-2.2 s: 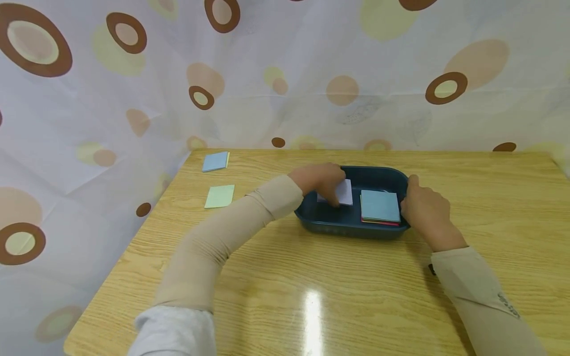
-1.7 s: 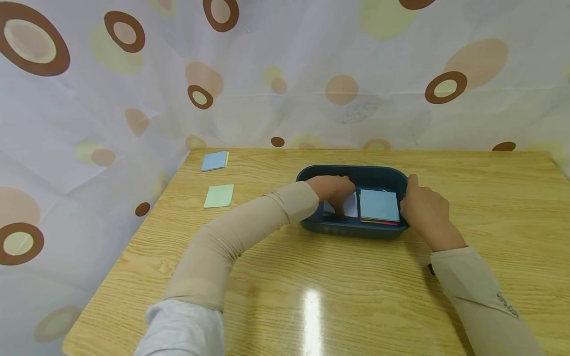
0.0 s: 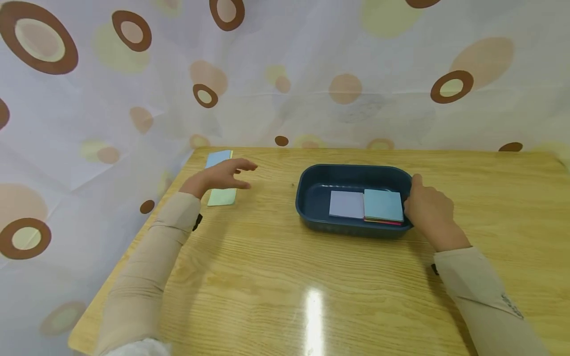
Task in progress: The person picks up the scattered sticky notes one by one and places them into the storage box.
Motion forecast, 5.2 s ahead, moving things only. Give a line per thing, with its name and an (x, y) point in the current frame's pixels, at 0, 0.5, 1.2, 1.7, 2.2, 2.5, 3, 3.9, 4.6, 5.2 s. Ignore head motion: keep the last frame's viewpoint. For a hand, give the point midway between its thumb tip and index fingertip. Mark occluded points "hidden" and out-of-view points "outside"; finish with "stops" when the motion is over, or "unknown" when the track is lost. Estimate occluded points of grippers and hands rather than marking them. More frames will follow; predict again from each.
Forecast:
pale green sticky note: (223, 197) (226, 193) (228, 195) (231, 186) (282, 166) (330, 179) (346, 203) (351, 204) (346, 204) (346, 204)
left hand: (263, 176) (237, 191) (242, 193) (243, 186) (290, 170) (332, 182) (355, 200) (356, 203) (253, 148) (234, 158)

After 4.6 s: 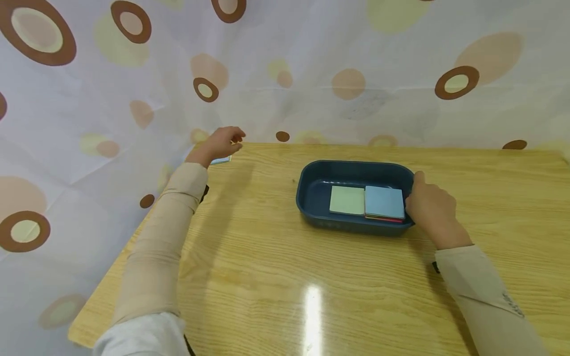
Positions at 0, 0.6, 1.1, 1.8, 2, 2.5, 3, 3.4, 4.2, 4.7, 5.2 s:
light blue sticky note: (220, 160) (225, 153) (226, 154) (229, 161) (229, 162) (233, 162) (249, 150) (321, 156) (354, 197) stops
left hand: (254, 143) (235, 154) (233, 158) (240, 162) (240, 163) (245, 161) (262, 150) (328, 160) (357, 197) stops

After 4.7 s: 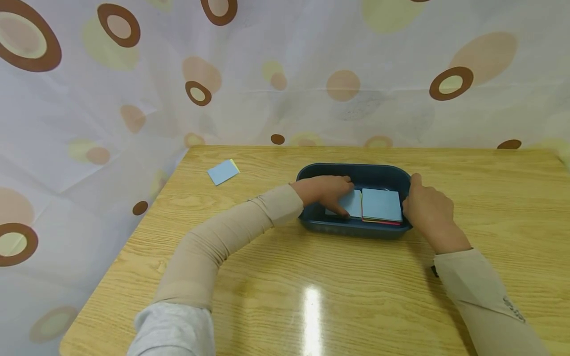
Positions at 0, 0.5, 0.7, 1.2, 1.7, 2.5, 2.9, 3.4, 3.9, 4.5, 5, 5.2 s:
light blue sticky note: (223, 172) (223, 172) (223, 172) (223, 172) (224, 170) (225, 171) (228, 164) (305, 157) (345, 198) (349, 202) (349, 203) (344, 203)
left hand: (355, 202) (356, 203) (351, 195) (242, 160) (234, 168) (234, 173) (240, 162) (311, 160) (349, 195) (353, 202) (354, 203) (351, 191)

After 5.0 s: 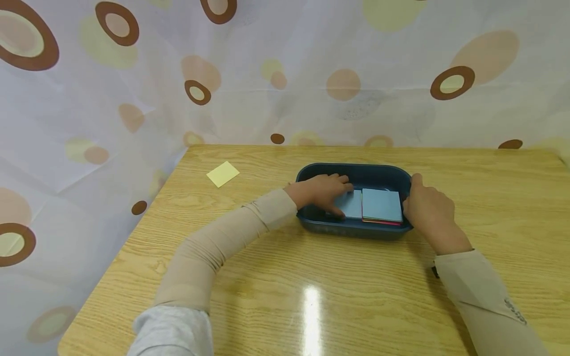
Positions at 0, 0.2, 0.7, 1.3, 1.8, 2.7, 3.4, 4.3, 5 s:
yellow sticky note: (223, 174) (223, 174) (223, 174) (226, 172) (227, 175) (228, 173) (273, 154) (344, 201) (348, 203)
left hand: (354, 203) (351, 191) (248, 159) (235, 172) (238, 175) (236, 174) (281, 156) (348, 202) (353, 203)

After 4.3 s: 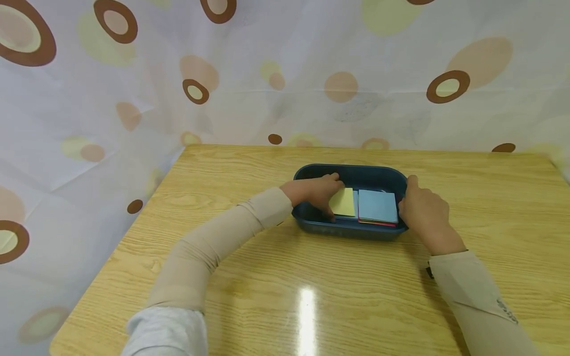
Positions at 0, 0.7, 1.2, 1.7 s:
left hand: (345, 203) (350, 204) (344, 189) unknown

